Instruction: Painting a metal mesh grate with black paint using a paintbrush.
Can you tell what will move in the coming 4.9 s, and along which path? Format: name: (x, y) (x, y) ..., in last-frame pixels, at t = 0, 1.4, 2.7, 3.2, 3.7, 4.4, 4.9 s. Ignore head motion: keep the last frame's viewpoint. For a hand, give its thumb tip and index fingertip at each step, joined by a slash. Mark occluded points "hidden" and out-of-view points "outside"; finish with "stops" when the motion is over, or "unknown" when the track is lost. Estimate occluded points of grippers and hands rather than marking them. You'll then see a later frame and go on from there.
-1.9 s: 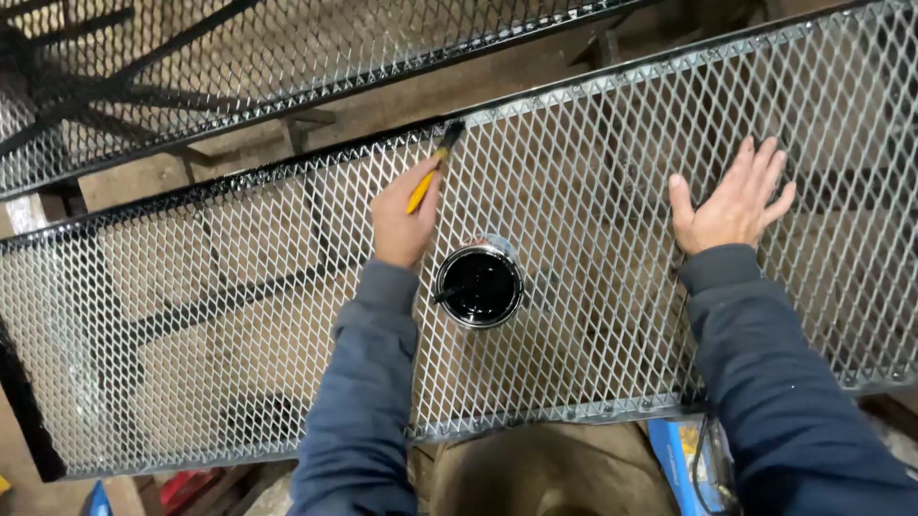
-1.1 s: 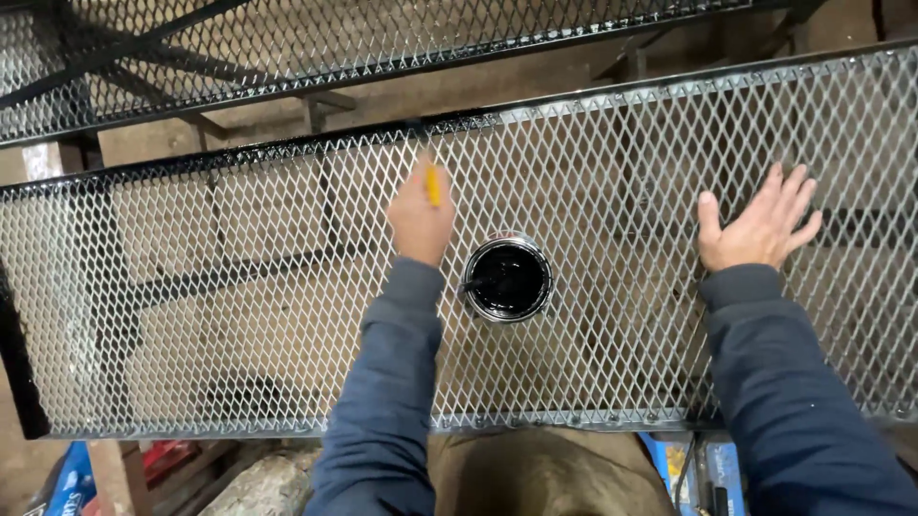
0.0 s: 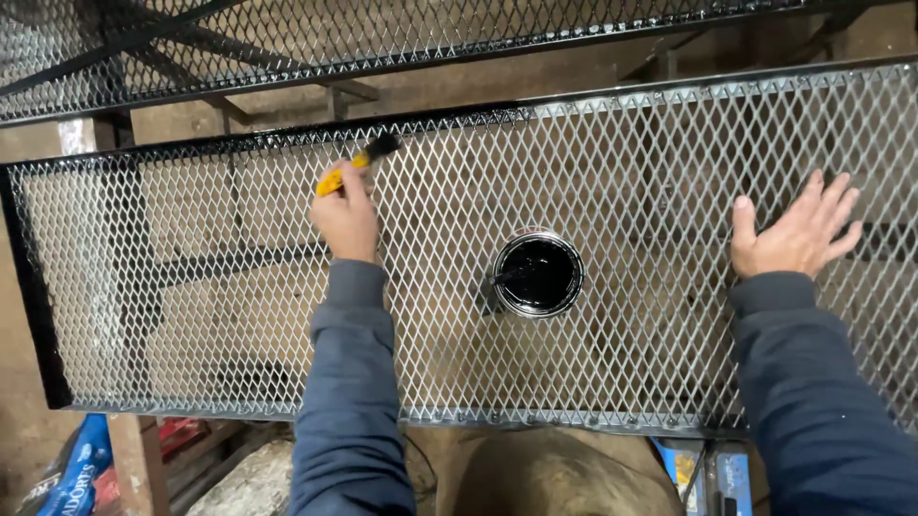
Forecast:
yellow-handled paintbrush: (357, 163) (556, 279) (489, 255) (460, 182) (526, 117) (570, 96) (563, 104)
left hand: (356, 167)/(363, 160) (553, 298)/(555, 273) (473, 253)/(477, 242) (402, 185)/(433, 187) (531, 121)/(523, 112) (579, 92)/(570, 81) (565, 107)/(564, 98)
right hand: (742, 200)/(823, 174) (768, 182)/(853, 151) (769, 181)/(855, 150) (770, 180)/(855, 147) (772, 182)/(862, 148) (769, 183)/(858, 146) (770, 175)/(863, 139)

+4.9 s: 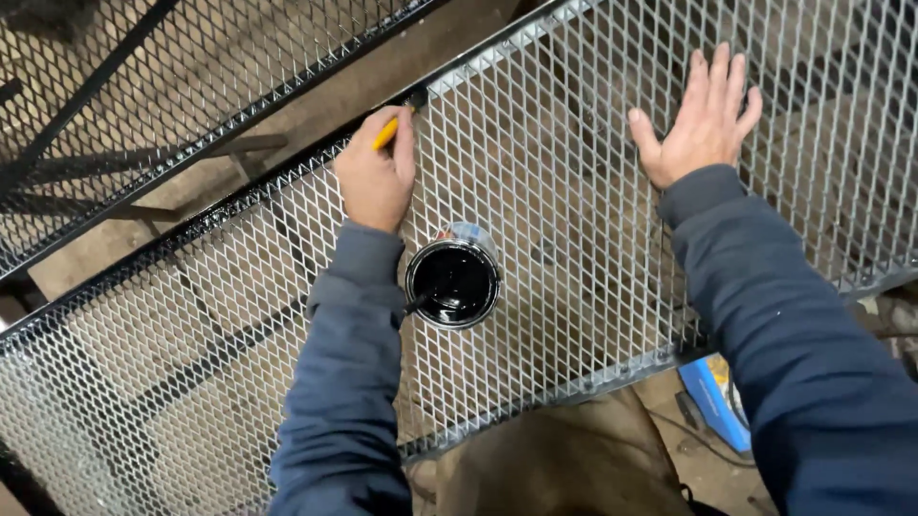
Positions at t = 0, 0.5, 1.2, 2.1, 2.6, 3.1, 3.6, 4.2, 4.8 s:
yellow-handled paintbrush: (400, 119) (378, 133) (366, 131) (392, 108) (384, 110) (426, 63) (414, 83) (381, 244) (448, 279)
left hand: (403, 121)/(399, 113) (382, 127)/(379, 120) (369, 122)/(367, 126) (390, 96)/(392, 94) (395, 93)/(390, 99) (458, 60)/(422, 64) (432, 81)/(407, 88) (373, 249)/(364, 234) (457, 298)/(456, 272)

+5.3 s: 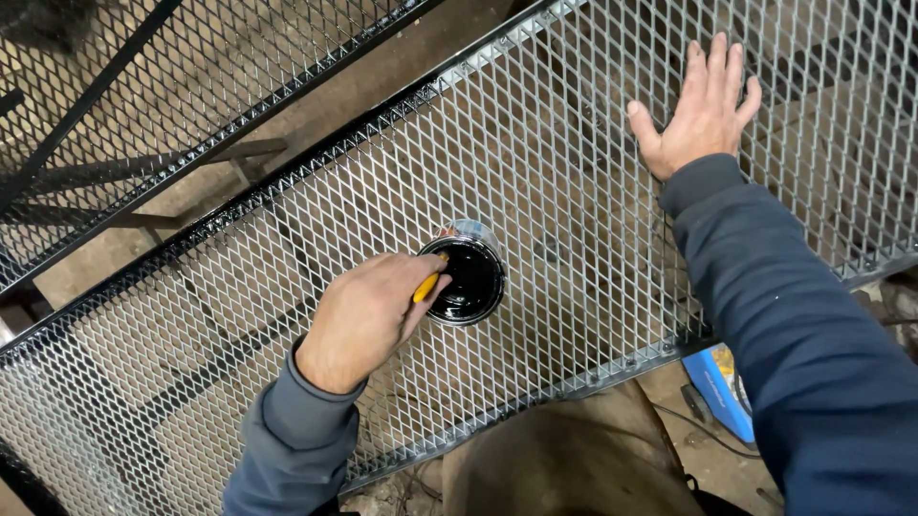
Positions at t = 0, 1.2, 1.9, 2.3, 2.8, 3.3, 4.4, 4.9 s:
yellow-handled paintbrush: (436, 271) (415, 126) (443, 88) (434, 84) (423, 102) (427, 109) (464, 74) (502, 21)
left hand: (448, 284)/(445, 263) (420, 136)/(413, 119) (451, 90)/(448, 72) (442, 83)/(436, 75) (428, 106)/(422, 96) (435, 112)/(429, 98) (475, 71)/(469, 59) (499, 38)/(483, 25)

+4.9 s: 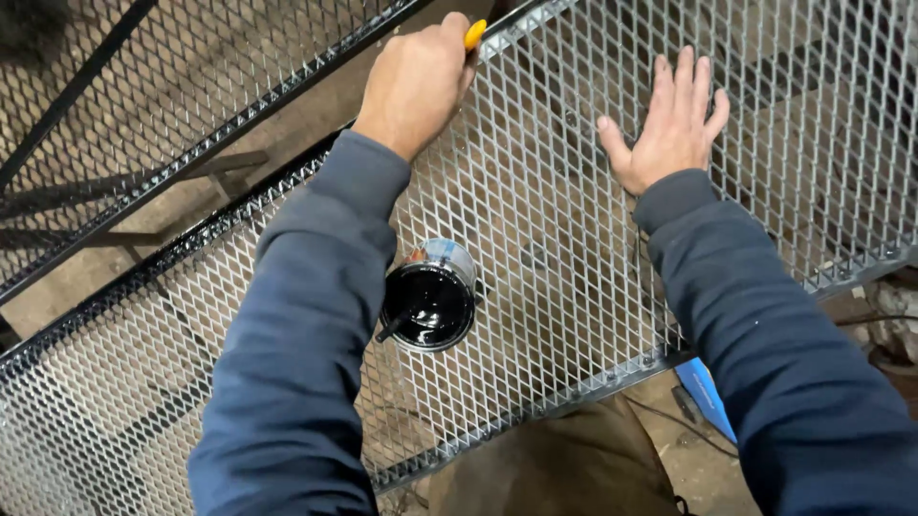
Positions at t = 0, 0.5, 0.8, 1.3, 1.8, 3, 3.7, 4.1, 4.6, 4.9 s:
yellow-handled paintbrush: (473, 37) (500, 29) (515, 34) (511, 32) (439, 50) (421, 76) (361, 120) (409, 87) (419, 117) (398, 133)
left hand: (472, 54)/(455, 41) (496, 51)/(476, 25) (507, 57)/(497, 24) (500, 46)/(494, 26) (455, 49)/(439, 33) (434, 80)/(413, 70) (367, 127)/(347, 120) (421, 87)/(396, 84) (415, 141)/(420, 105) (397, 159)/(398, 125)

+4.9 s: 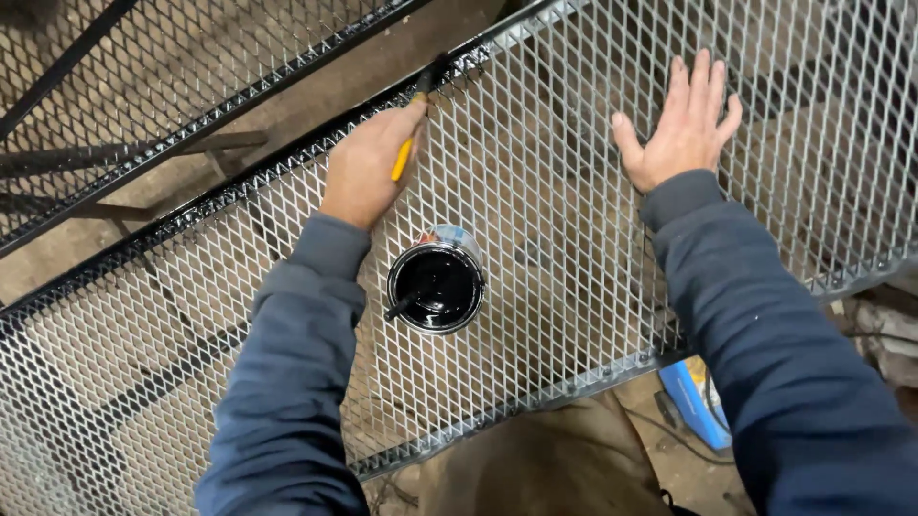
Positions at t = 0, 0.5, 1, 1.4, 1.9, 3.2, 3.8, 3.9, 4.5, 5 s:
yellow-handled paintbrush: (417, 112) (395, 133) (362, 142) (298, 133) (350, 143) (403, 289) (419, 266) (420, 265) (352, 289) (275, 377)
left hand: (415, 139)/(419, 103) (390, 165)/(399, 129) (367, 159)/(365, 132) (307, 149)/(301, 122) (352, 148)/(345, 135) (402, 310)/(395, 286) (420, 282)/(416, 256) (421, 280)/(417, 254) (351, 298)/(334, 281) (240, 428)/(274, 394)
right hand: (620, 117)/(684, 60) (625, 117)/(688, 60) (625, 117)/(688, 59) (622, 113)/(685, 55) (621, 118)/(684, 61) (619, 123)/(679, 73) (621, 120)/(681, 72) (621, 120)/(682, 71) (597, 129)/(659, 73) (654, 146)/(705, 87)

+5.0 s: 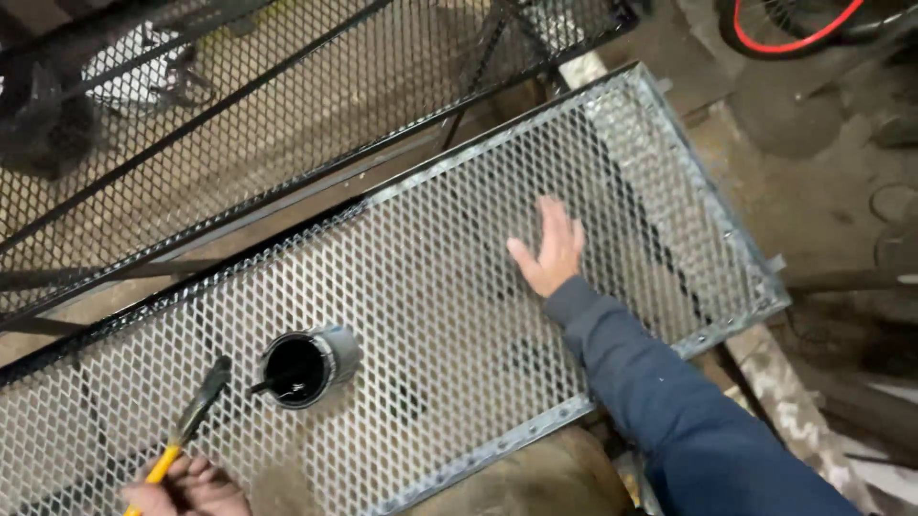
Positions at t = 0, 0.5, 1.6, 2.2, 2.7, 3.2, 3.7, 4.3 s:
yellow-handled paintbrush: (178, 441) (367, 314) (381, 194) (377, 187) (373, 195) (367, 197) (362, 198) (378, 162)
left hand: (133, 490)/(174, 458) (356, 328)/(355, 309) (382, 190)/(376, 188) (383, 185)/(378, 184) (373, 194)/(372, 192) (363, 201)/(362, 198) (363, 195)/(362, 195) (387, 156)/(373, 162)
right hand: (512, 243)/(545, 200) (698, 189)/(757, 167) (709, 212)/(753, 185) stops

